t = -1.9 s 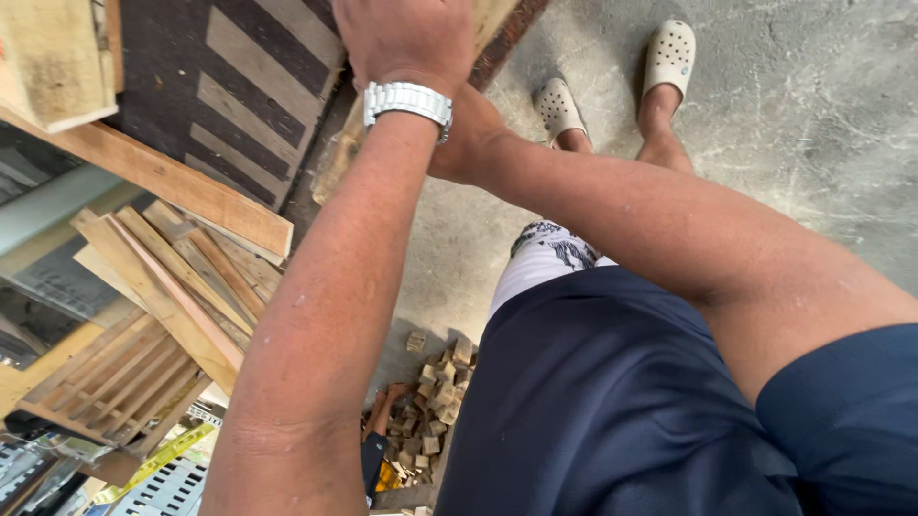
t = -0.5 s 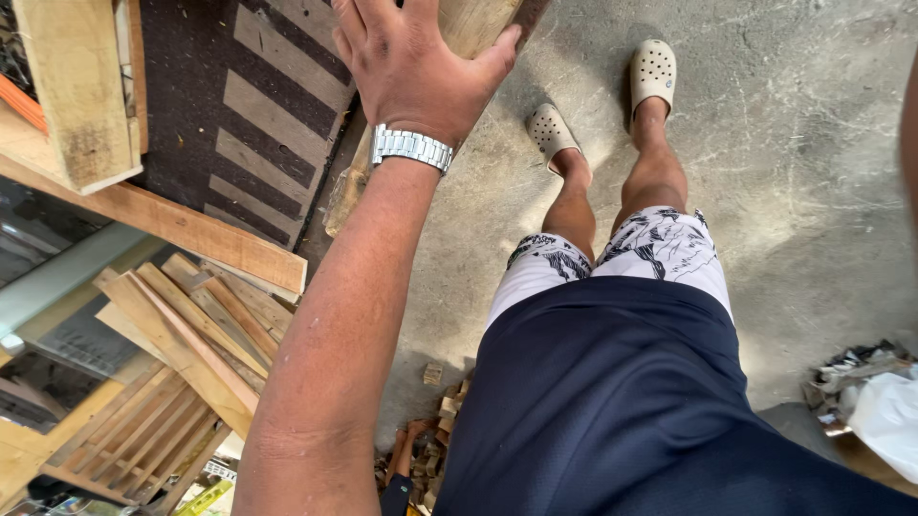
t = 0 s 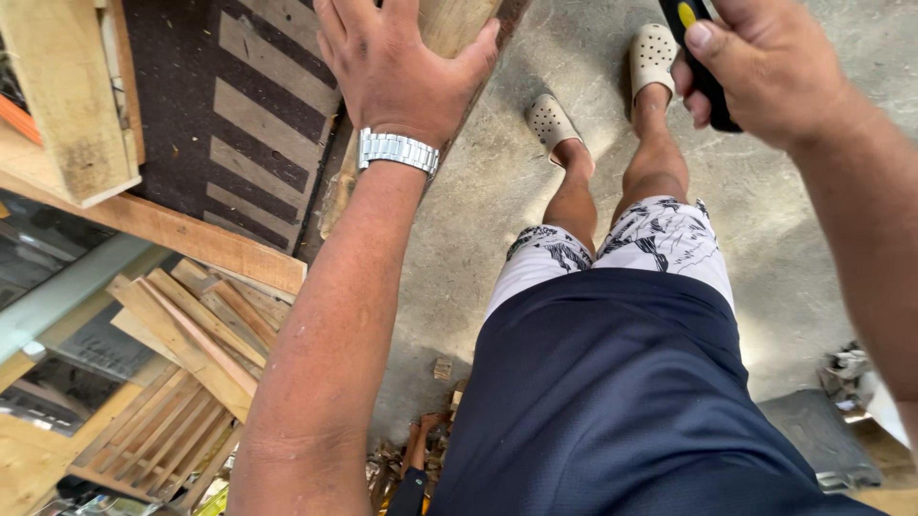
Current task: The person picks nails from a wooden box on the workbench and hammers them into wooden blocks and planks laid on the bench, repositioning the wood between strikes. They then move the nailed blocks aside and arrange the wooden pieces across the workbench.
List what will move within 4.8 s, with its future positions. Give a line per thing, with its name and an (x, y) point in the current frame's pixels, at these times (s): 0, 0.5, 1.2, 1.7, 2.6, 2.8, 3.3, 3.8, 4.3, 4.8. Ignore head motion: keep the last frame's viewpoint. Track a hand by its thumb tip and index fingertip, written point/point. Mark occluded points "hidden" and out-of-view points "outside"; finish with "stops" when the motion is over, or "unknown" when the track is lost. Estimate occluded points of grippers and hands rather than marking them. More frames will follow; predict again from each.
claw hammer with yellow and black handle: (694, 32) (684, 39) (674, 30) (661, 36) (675, 29) (711, 70) (637, 32) outside outside outside
small dark nail: hidden hidden hidden hidden hidden hidden hidden (620, 149) outside (446, 20)
left hand: (486, 21)/outside (488, 24)/outside (491, 28)/outside (493, 27)/outside (438, 9)/outside (340, 21)/outside (593, 154)/(578, 110) (609, 143)/(609, 112) outside outside
right hand: (708, 30)/(682, 26) (675, 11)/(661, 38) (685, 25)/(665, 55) (684, 38)/(642, 18) (709, 120)/(695, 92) (746, 182)/(738, 144) (609, 194)/(628, 143) (637, 157)/(668, 103) (719, 88)/(752, 64) (739, 68)/(764, 24)

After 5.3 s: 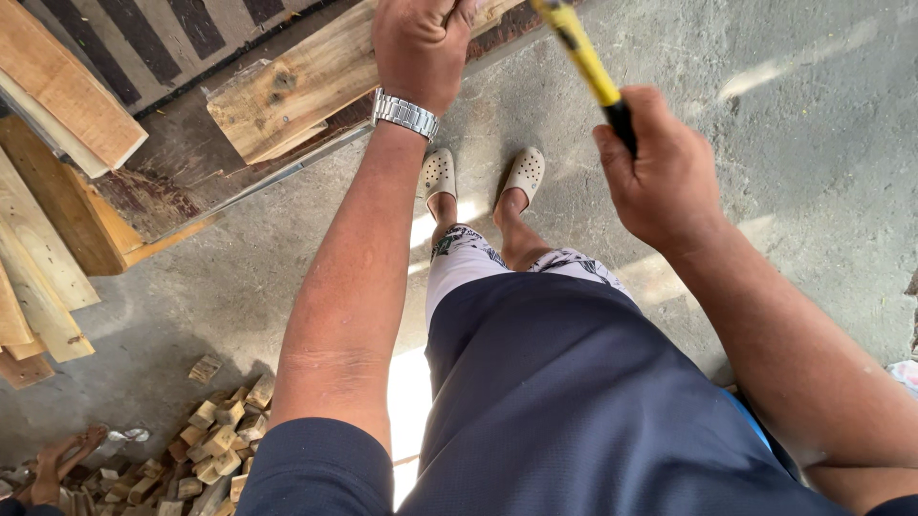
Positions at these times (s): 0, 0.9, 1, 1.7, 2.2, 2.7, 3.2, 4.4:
claw hammer with yellow and black handle: (591, 66) (617, 63) (612, 59) (707, 35) (567, 49) (570, 50) outside outside
right hand: (603, 126)/(622, 105) (620, 129)/(636, 112) (621, 132)/(636, 112) (630, 124)/(637, 115) (617, 119)/(627, 117) (609, 131)/(618, 124) (647, 119)/(654, 112) (623, 103)/(628, 97)

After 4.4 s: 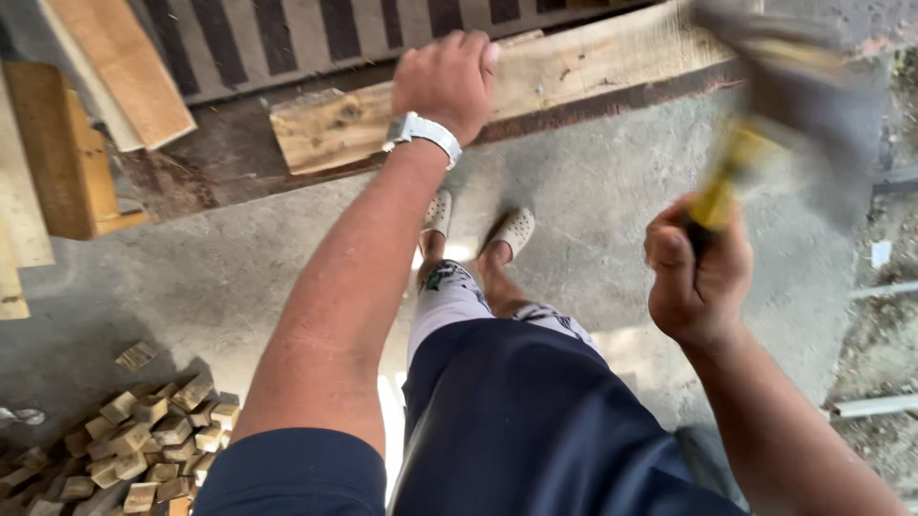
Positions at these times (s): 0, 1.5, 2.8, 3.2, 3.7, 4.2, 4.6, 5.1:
claw hammer with yellow and black handle: (740, 158) (596, 88) (567, 224) (550, 199) (562, 173) (589, 157) (559, 156) (596, 165)
left hand: (487, 48)/(478, 56) (471, 57)/(464, 58) outside outside (494, 77)/(496, 69) (496, 77)/(498, 69) (497, 81)/(496, 75) (456, 57)/(460, 33)
right hand: (643, 213)/(645, 207) (599, 149)/(612, 120) (522, 280)/(541, 271) (508, 257)/(526, 246) (533, 244)/(552, 228) (571, 222)/(599, 198) (558, 228)/(579, 204) (573, 231)/(589, 217)

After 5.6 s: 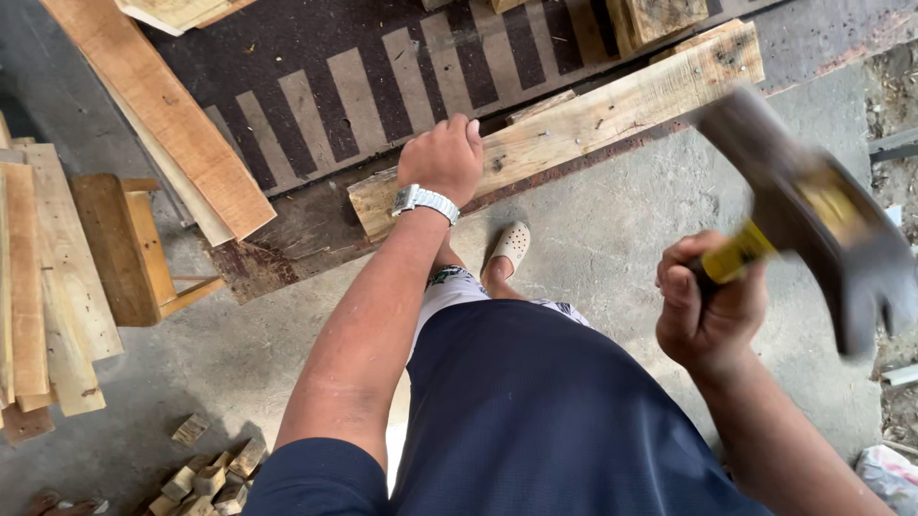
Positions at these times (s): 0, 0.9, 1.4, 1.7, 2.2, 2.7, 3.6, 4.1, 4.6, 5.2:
claw hammer with yellow and black handle: (760, 241) (705, 276) (599, 179) (604, 186) (598, 163) (585, 185) hidden hidden (692, 280) (775, 33)
pale wooden plank with blocks attached: (559, 138) (559, 138) (559, 138) (559, 138) (559, 138) (558, 130) outside outside outside outside
left hand: (474, 125)/(465, 136) (473, 126)/(464, 137) (474, 124)/(466, 137) (475, 123)/(467, 134) (473, 122)/(466, 130) (484, 132)/(470, 135) outside outside outside (508, 126)/(499, 128)
right hand: (660, 253)/(672, 242) (636, 256)/(651, 246) (620, 241)/(633, 237) (629, 242)/(645, 234) (618, 225)/(633, 215) (591, 229)/(601, 232) unknown

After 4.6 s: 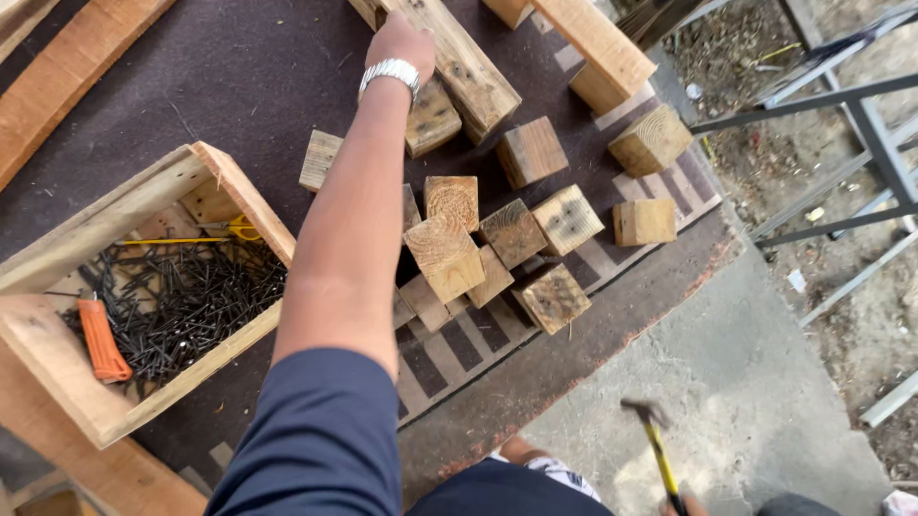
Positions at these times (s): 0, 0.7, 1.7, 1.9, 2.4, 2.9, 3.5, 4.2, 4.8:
claw hammer with yellow and black handle: (661, 457) (644, 277) stops
pale wooden plank with blocks attached: (445, 50) (483, 120) (483, 120) (483, 120) (483, 120) hidden hidden hidden hidden
light yellow wooden block: (445, 257) (445, 257) (443, 436) (440, 466) (422, 452) (417, 485) (402, 494) (393, 499) (261, 430)
dark weathered wooden block: (532, 152) (532, 152) (552, 180) (520, 347) (464, 394) (454, 455) (450, 469) (440, 469) (433, 456)
left hand: (430, 19)/(407, 14) (465, 437)/(457, 439) (463, 431)/(382, 443) (460, 454)/(388, 472) (457, 467)/(385, 444) (439, 502)/(391, 456) (427, 507)/(385, 451) outside/(373, 484) (362, 437)/(303, 414)
right hand: (661, 488)/(671, 485) (609, 310)/(635, 280) (571, 205)/(560, 146) (549, 349)/(498, 304) (501, 414)/(450, 348) (486, 477)/(447, 418) (478, 495)/(445, 426) (470, 484)/(437, 420) (491, 309)/(462, 255)

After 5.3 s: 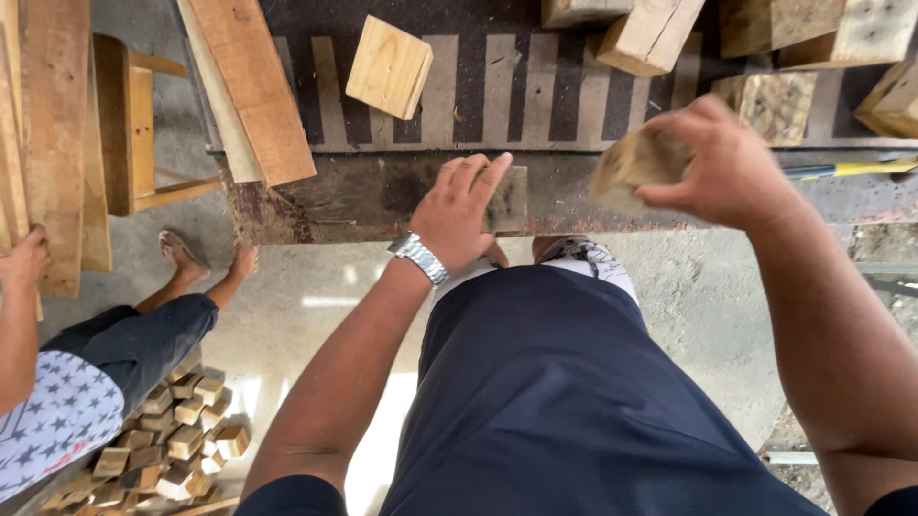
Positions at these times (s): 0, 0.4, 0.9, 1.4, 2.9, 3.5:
dark weathered wooden block: (501, 198) (495, 209) (491, 207) (472, 124) stops
tan wooden block with stamp: (634, 172) (547, 210) (539, 209) (544, 212) (559, 213) (550, 205)
pale cracked wooden block: (650, 34) (650, 34) (650, 34) (650, 34) (611, 212) (595, 202)
left hand: (486, 231)/(505, 153) (504, 244)/(517, 169) (501, 247)/(509, 164) (482, 169)/(502, 92) (550, 214)/(570, 156) (554, 243)/(564, 161)
right hand: (640, 197)/(653, 131) (542, 255)/(544, 167) (543, 247)/(531, 173) unknown

